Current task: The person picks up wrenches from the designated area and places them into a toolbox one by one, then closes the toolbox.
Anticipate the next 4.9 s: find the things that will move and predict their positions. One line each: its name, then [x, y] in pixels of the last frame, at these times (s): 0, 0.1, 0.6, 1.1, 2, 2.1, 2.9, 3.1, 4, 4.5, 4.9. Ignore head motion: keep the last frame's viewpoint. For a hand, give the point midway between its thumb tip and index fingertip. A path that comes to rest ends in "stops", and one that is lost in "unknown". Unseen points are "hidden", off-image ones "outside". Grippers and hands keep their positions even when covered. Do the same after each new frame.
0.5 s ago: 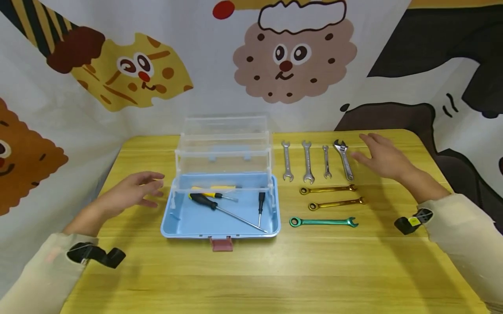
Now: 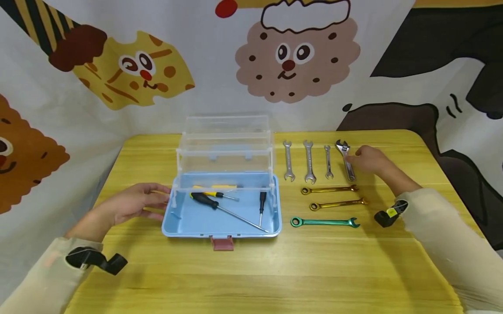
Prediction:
silver adjustable wrench: [347, 160] [347, 160] [344, 160] [346, 153] [350, 141] [348, 138] [323, 116] [309, 114] [265, 104] [236, 111] [226, 121]
right hand: [353, 156] [352, 166] [347, 169] unknown

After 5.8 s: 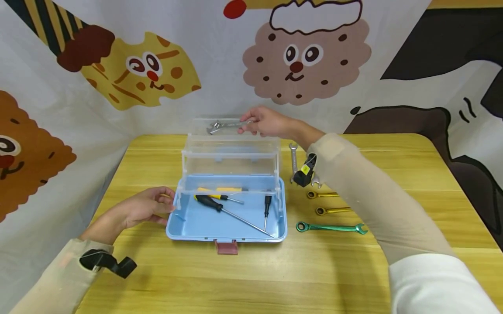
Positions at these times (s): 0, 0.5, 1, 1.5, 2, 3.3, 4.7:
right hand: [242, 123] [248, 130] [248, 131] [258, 121] [294, 126] [338, 175] [347, 166]

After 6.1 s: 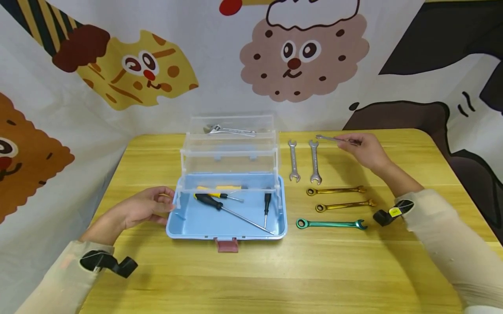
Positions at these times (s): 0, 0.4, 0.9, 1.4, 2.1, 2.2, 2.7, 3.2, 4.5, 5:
small silver open-end wrench: [338, 140] [328, 128] [304, 113] [277, 108] [253, 117] [252, 119] [250, 117] [247, 123] stops
right hand: [339, 141] [328, 129] [305, 115] [277, 110] [255, 119] [254, 120] [262, 112] [263, 122] [285, 122] [308, 149]

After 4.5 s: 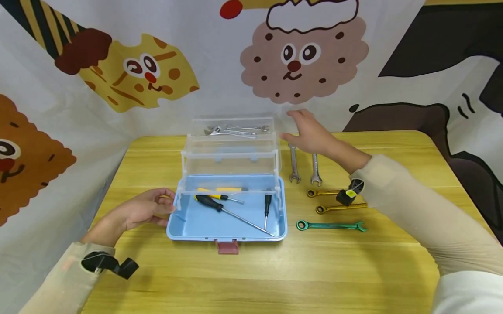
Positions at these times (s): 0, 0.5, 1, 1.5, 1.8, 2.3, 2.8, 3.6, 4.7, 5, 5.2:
large silver open-end wrench: [315, 164] [315, 164] [316, 163] [317, 161] [320, 161] [326, 152] [328, 150] [328, 132] [289, 128] [277, 128] [267, 129]
right hand: [286, 123] [308, 151] [317, 179] [327, 180] [328, 174] [332, 155] [334, 151] [336, 133] [296, 128] [283, 128] [275, 128]

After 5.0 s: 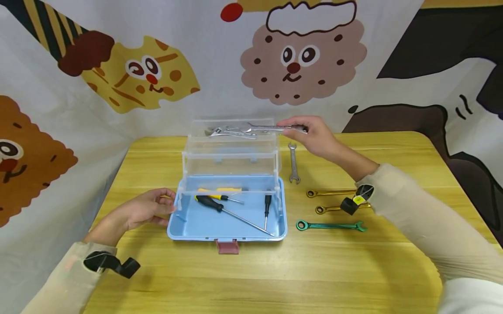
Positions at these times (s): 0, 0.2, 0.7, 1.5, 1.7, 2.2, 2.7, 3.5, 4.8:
large silver open-end wrench: [277, 128] [267, 129] [248, 133] [234, 141] [231, 142] [228, 146] [226, 150] stops
right hand: [282, 128] [275, 128] [256, 131] [245, 140] [246, 141] [244, 149] [244, 151] [260, 140] [295, 158]

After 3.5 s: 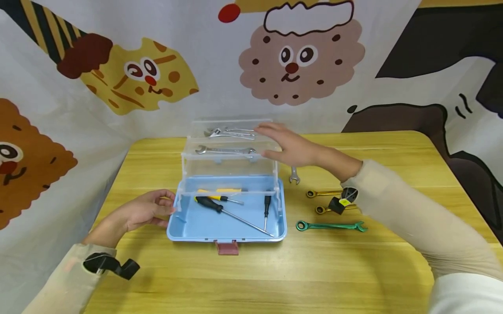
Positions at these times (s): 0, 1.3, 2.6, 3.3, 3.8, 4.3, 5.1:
medium silver open-end wrench: [294, 172] [294, 172] [299, 157] [310, 151] [311, 151] [313, 142] [310, 131]
right hand: [259, 141] [294, 158] [310, 170] [315, 151] [316, 152] [318, 144] [315, 132]

